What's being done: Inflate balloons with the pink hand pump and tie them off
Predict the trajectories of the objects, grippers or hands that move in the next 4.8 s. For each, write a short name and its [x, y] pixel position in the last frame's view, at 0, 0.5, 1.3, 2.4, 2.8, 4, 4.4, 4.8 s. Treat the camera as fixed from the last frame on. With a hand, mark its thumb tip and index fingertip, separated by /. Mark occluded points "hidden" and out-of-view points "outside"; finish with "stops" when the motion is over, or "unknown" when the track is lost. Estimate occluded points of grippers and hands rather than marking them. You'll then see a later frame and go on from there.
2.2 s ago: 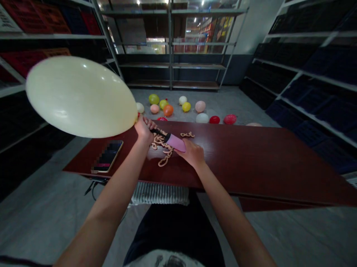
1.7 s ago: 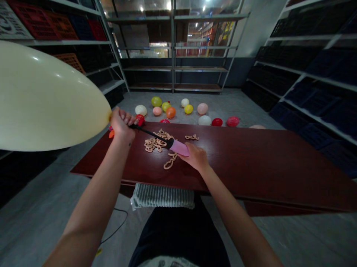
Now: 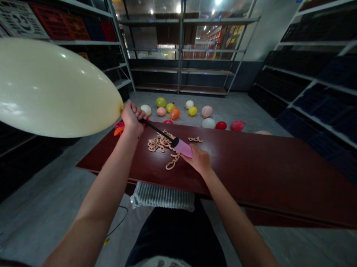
pale cream balloon: [53, 89] [73, 95] [97, 101] [176, 45] [105, 104] [144, 71] [102, 121] [63, 108]
pink hand pump: [181, 146] [193, 139] [180, 147] [193, 138] [181, 144] [192, 141] [181, 147] [178, 150]
right hand: [182, 154]/[188, 147] [190, 146]/[198, 142] [183, 154]/[189, 147] [188, 147]/[196, 141] [184, 153]/[190, 146] [190, 148]/[197, 143] [184, 154]/[190, 147] [183, 156]/[188, 148]

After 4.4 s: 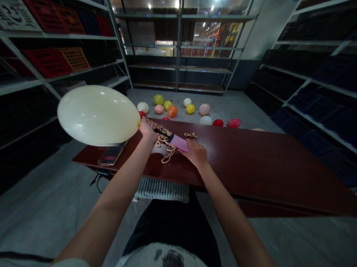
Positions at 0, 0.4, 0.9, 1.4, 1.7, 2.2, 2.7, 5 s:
pale cream balloon: [98, 115] [59, 102] [97, 101] [122, 86] [80, 106] [46, 123] [64, 121] [197, 108]
pink hand pump: [177, 142] [174, 144] [183, 141] [182, 138] [178, 142] [174, 146] [175, 150] [147, 148]
left hand: [147, 117]/[148, 125] [124, 113]/[124, 123] [153, 107]/[156, 118] [167, 111]/[166, 120] [143, 111]/[142, 120] [121, 117]/[125, 129] [141, 126]/[149, 142] [188, 145]/[185, 144]
right hand: [180, 149]/[186, 142] [179, 151]/[184, 144] [184, 146]/[189, 140] [183, 145]/[189, 139] [181, 149]/[187, 141] [178, 153]/[182, 142] [178, 157]/[176, 143] [192, 148]/[187, 143]

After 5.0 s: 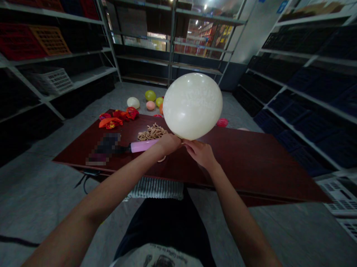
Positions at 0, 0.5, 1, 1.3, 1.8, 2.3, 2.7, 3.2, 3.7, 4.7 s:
pale cream balloon: [192, 106] [190, 111] [201, 116] [203, 115] [201, 115] [201, 116] [201, 117] [196, 117] [190, 118] [196, 124]
beige elastic tie: [162, 159] hidden hidden hidden [164, 153] [168, 154] [170, 153] [180, 146] [188, 150] [199, 144]
left hand: [183, 143]/[179, 142] [184, 150]/[181, 147] [182, 144]/[180, 144] [168, 157]/[165, 152] [165, 147]/[161, 148] [168, 139]/[167, 146] [173, 146]/[172, 144] [184, 154]/[185, 144] [190, 145]/[195, 144] [197, 144]/[198, 144]
right hand: [187, 146]/[182, 141] [185, 146]/[183, 147] [185, 143]/[181, 141] [186, 143]/[182, 142] [183, 146]/[180, 144] [185, 146]/[181, 144] [184, 146]/[180, 145] [183, 148]/[180, 145] [187, 144]/[185, 143] [204, 138]/[196, 139]

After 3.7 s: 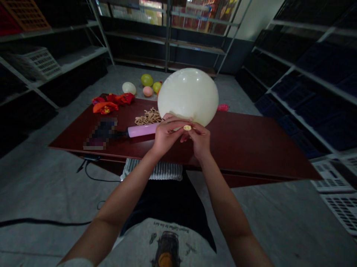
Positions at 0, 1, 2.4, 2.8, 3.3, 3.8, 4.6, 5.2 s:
pale cream balloon: [188, 98] [195, 104] [213, 113] [207, 95] [238, 74] [224, 100] [213, 112] [210, 113]
beige elastic tie: [186, 132] [198, 125] [192, 131] [204, 134] [202, 135] [212, 138] [193, 135] [200, 138]
left hand: [188, 127]/[193, 126] [195, 125]/[197, 125] [189, 120]/[187, 120] [187, 118]/[187, 125] [194, 123]/[195, 123] [206, 136]/[205, 137] [192, 125]/[184, 131] [202, 137]/[199, 138]
right hand: [185, 126]/[183, 126] [203, 118]/[195, 121] [193, 135]/[191, 143] [208, 129]/[210, 139] [205, 130]/[204, 142] [217, 127]/[214, 143] [198, 143]/[195, 144] [197, 138]/[192, 136]

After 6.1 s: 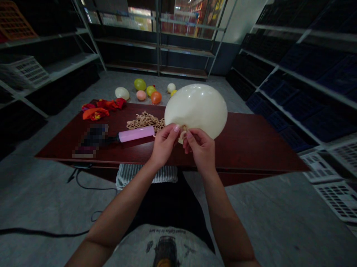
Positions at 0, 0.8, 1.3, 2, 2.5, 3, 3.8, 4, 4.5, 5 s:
pale cream balloon: [196, 112] [196, 112] [196, 111] [196, 112] [201, 114] [192, 112] [204, 117] [203, 118] [197, 116] [196, 115]
beige elastic tie: [184, 133] [182, 132] [185, 133] [188, 135] [188, 134] [185, 135] [182, 134] [180, 135] [181, 142] [180, 140]
left hand: [180, 125]/[181, 138] [182, 132]/[183, 129] [189, 136]/[192, 131] [188, 133]/[188, 136] [187, 131]/[188, 130] [187, 132]/[184, 136] [187, 135]/[186, 129] [182, 133]/[182, 129] [183, 140]/[177, 139] [183, 141]/[183, 139]
right hand: [185, 131]/[184, 135] [186, 133]/[185, 136] [193, 132]/[191, 133] [192, 135]/[188, 132] [189, 135]/[188, 135] [185, 137]/[184, 136] [186, 138]/[183, 139] [184, 139]/[182, 140] [186, 140]/[183, 141] [188, 140]/[185, 141]

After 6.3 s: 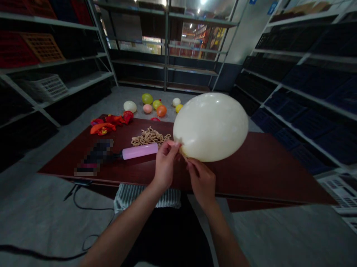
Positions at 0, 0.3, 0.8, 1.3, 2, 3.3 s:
pale cream balloon: [211, 127] [180, 106] [168, 47] [159, 68] stops
pink hand pump: [134, 152] [134, 152] [134, 152] [134, 152] [164, 135] [173, 138]
beige elastic tie: [184, 154] [168, 106] [149, 51] [165, 81] hidden hidden
left hand: [179, 143]/[177, 148] [181, 136]/[181, 137] [169, 99]/[167, 88] [127, 132]/[131, 133] [122, 136]/[123, 133] [111, 127]/[108, 120]
right hand: [189, 163]/[185, 160] [189, 154]/[186, 148] [187, 155]/[182, 152] [167, 157]/[164, 151] [170, 143]/[173, 133] [176, 143]/[176, 142]

